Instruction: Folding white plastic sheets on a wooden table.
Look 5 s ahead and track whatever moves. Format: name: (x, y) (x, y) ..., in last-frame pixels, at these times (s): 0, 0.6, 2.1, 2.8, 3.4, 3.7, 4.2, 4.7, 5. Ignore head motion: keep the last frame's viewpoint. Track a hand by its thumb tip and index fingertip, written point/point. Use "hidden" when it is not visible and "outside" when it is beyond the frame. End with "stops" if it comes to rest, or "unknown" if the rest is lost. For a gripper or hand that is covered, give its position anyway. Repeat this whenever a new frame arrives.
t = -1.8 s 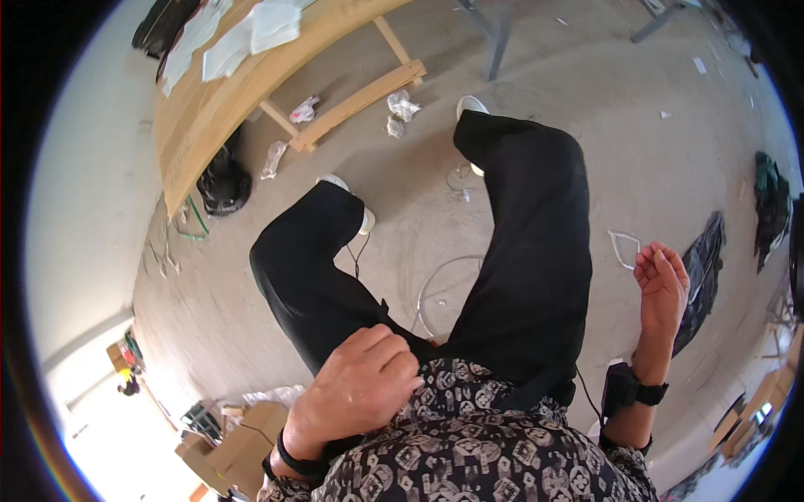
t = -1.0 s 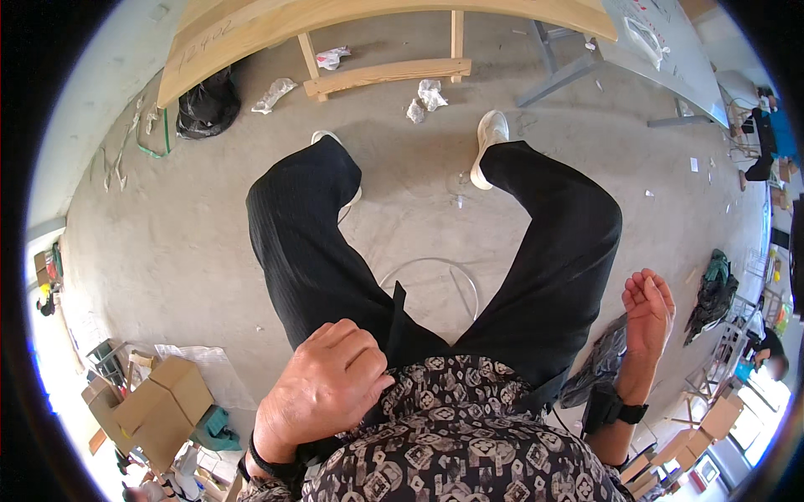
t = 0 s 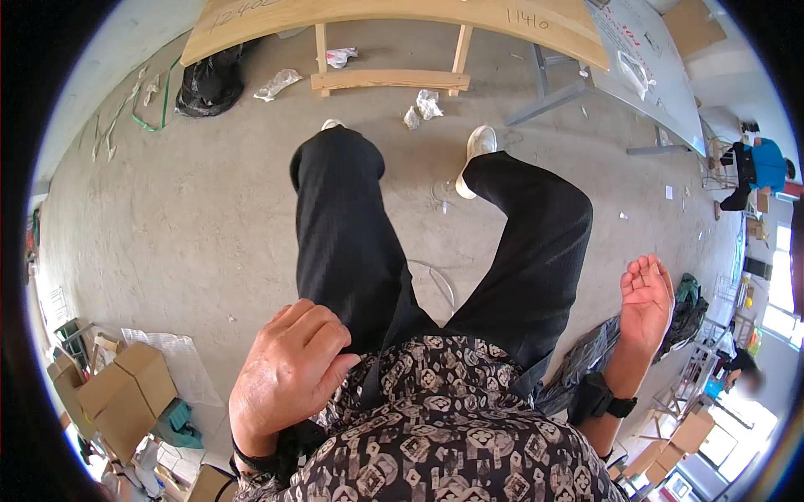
left hand: (349, 361)/(338, 346) (335, 361)/(322, 349) (193, 60)/(224, 55) (266, 156)/(275, 146) (266, 172)/(276, 158) (272, 175)/(283, 159) (234, 205)/(242, 203) (178, 239)/(214, 213) (183, 258)/(224, 218)
right hand: (654, 268)/(651, 258) (657, 264)/(654, 251) (623, 186)/(601, 174) (591, 184)/(575, 187) (536, 263)/(522, 264) (579, 257)/(551, 234) (582, 287)/(563, 270) (625, 277)/(606, 246) (669, 293)/(657, 268)

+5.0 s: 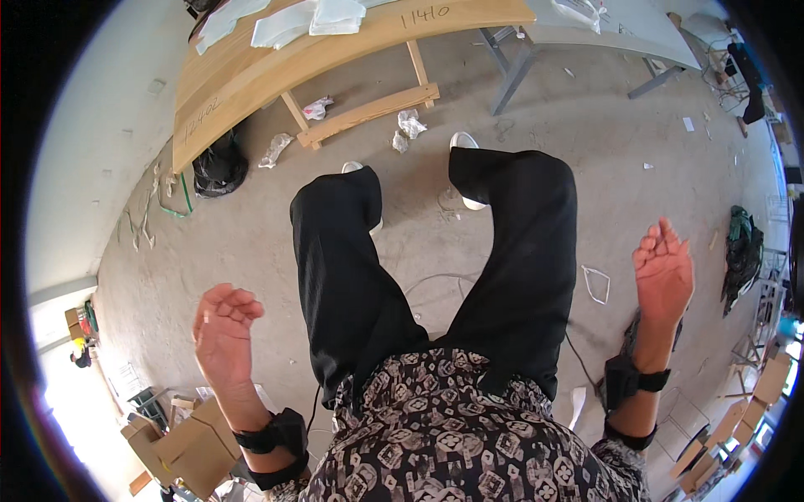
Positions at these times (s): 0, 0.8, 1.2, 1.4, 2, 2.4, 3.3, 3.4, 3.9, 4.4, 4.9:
left hand: (199, 317)/(224, 285) (248, 313)/(262, 302) unknown
right hand: (689, 244)/(665, 218) (650, 257)/(633, 243) (636, 249)/(619, 239) (629, 247)/(613, 239) (626, 239)/(612, 230) (629, 235)/(612, 224) (609, 194)/(588, 185) (604, 190)/(583, 181) (605, 190)/(582, 181) (606, 196)/(586, 187) (598, 189)/(579, 185)

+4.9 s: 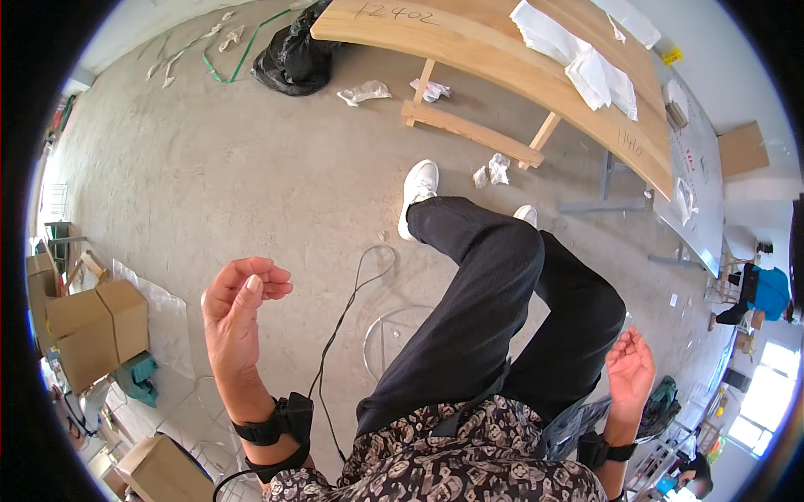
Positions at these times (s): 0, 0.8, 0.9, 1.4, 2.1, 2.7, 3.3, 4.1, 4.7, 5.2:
left hand: (255, 277)/(270, 264) (281, 249)/(294, 239) (288, 247)/(300, 237) (342, 270)/(341, 248) (638, 486)/(645, 450) (646, 460)/(638, 434) outside outside/(596, 456) (614, 472)/(600, 425) (608, 461)/(597, 421)
right hand: (643, 339)/(634, 330) (647, 345)/(639, 334) (646, 347)/(638, 336) (644, 346)/(637, 335) (642, 346)/(634, 334) (643, 347)/(635, 333) outside (658, 490)/(653, 483) outside (613, 474)/(611, 455)

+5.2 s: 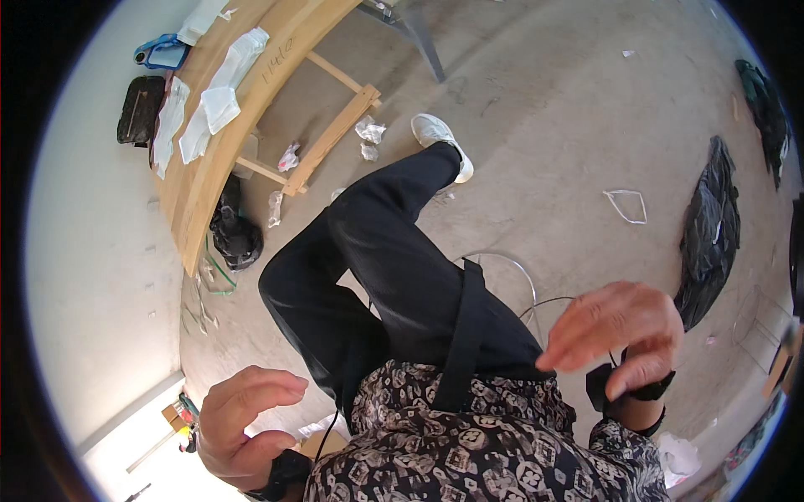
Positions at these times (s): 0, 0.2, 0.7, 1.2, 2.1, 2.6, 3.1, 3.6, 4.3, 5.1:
left hand: (297, 438)/(292, 391) (293, 408)/(296, 373) (324, 347)/(329, 320) (320, 327)/(327, 303) (324, 311)/(330, 290) (335, 310)/(339, 290) (338, 314)/(343, 291) (312, 318)/(315, 296) (260, 369)/(259, 348) (255, 375)/(255, 357)
right hand: (614, 406)/(577, 374) (601, 347)/(577, 328) (548, 354)/(543, 350) (506, 364)/(508, 344) (547, 405)/(565, 392) (549, 323)/(559, 325) (549, 288)/(566, 291) (587, 267)/(600, 269) (606, 230)/(613, 232) (574, 225)/(581, 231)

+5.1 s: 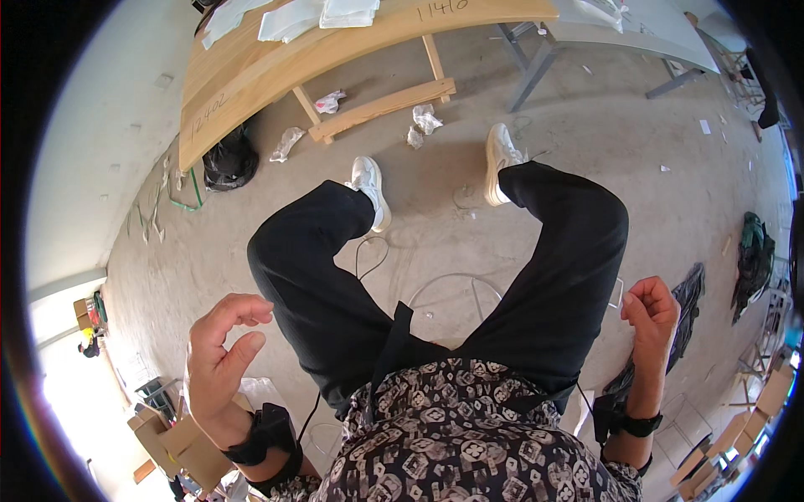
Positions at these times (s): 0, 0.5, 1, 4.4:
left hand: (264, 336)/(264, 309) (269, 336)/(268, 308) (276, 338)/(274, 310) (263, 370)/(267, 344)

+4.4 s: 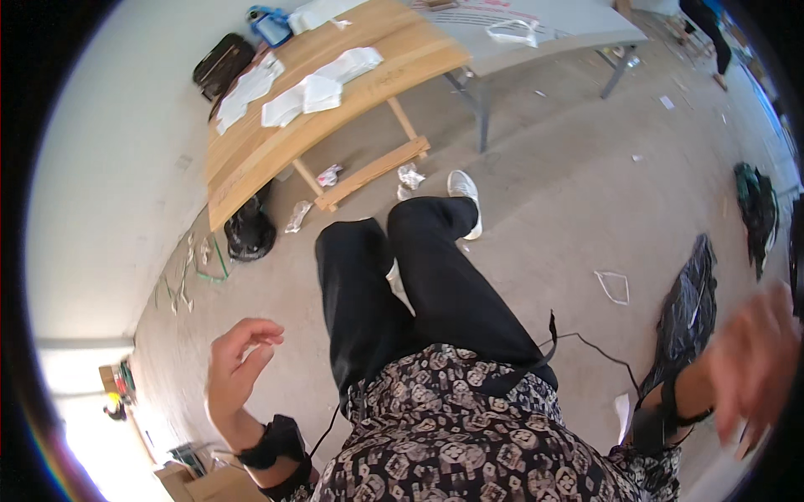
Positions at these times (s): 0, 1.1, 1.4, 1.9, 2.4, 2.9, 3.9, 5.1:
stool with chrome ring base: hidden hidden (459, 340) (435, 290) (427, 268) (388, 225) hidden hidden
left hand: (271, 350)/(275, 331) (396, 411)/(398, 389) (396, 411)/(396, 388) (359, 398)/(364, 379) (347, 341)/(357, 332) (270, 241)/(277, 245) (305, 125)/(315, 111) (216, 134)/(227, 135)

